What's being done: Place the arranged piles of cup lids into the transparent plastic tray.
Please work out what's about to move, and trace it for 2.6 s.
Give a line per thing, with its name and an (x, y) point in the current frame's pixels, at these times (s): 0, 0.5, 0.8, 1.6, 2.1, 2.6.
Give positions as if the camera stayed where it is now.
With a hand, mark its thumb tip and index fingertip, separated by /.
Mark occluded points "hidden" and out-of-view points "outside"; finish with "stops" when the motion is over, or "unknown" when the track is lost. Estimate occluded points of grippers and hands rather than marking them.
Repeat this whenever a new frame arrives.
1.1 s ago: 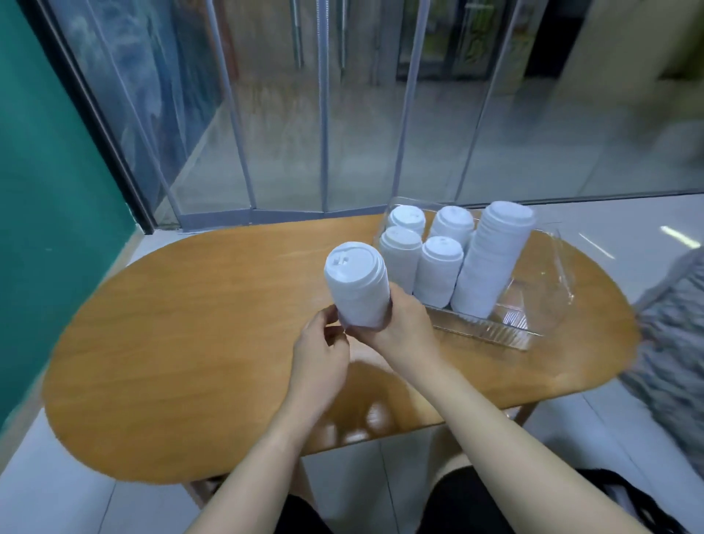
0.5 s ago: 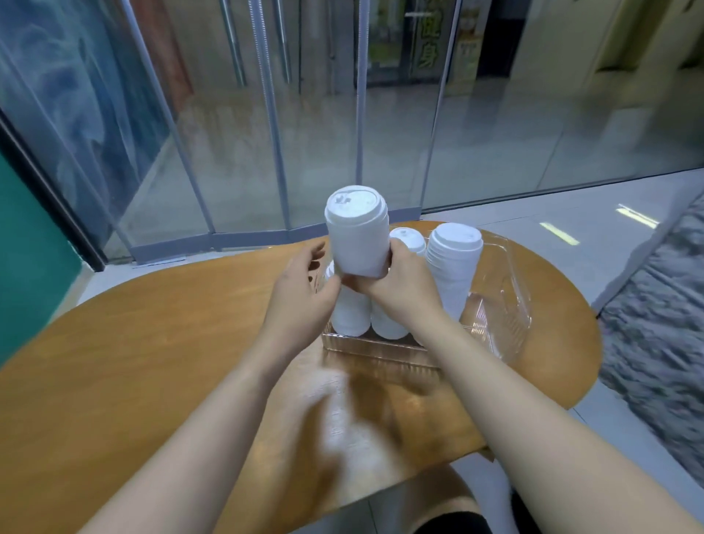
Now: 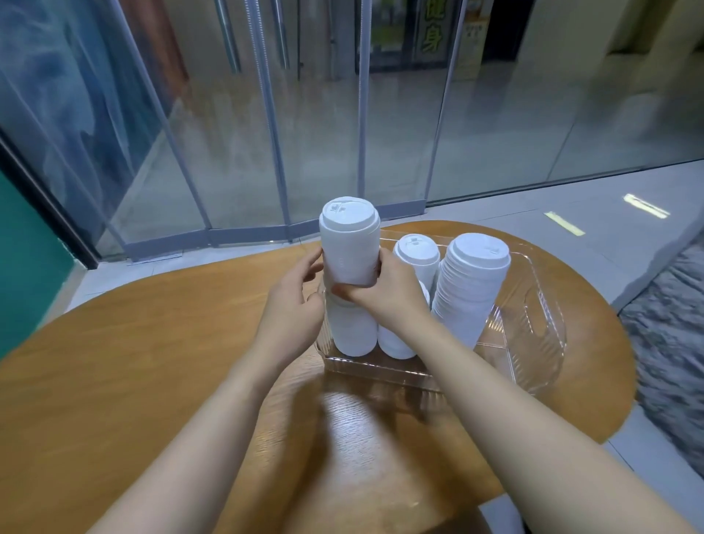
left hand: (314, 293)/(329, 241) (321, 291)/(332, 249) (319, 300)/(330, 255) (325, 299)/(330, 259) (333, 300)/(321, 259) (329, 312)/(317, 273)
right hand: (328, 284)/(356, 262) (329, 288)/(360, 265) (330, 293)/(359, 269) (334, 297)/(363, 271) (337, 294)/(366, 263) (348, 303)/(384, 270)

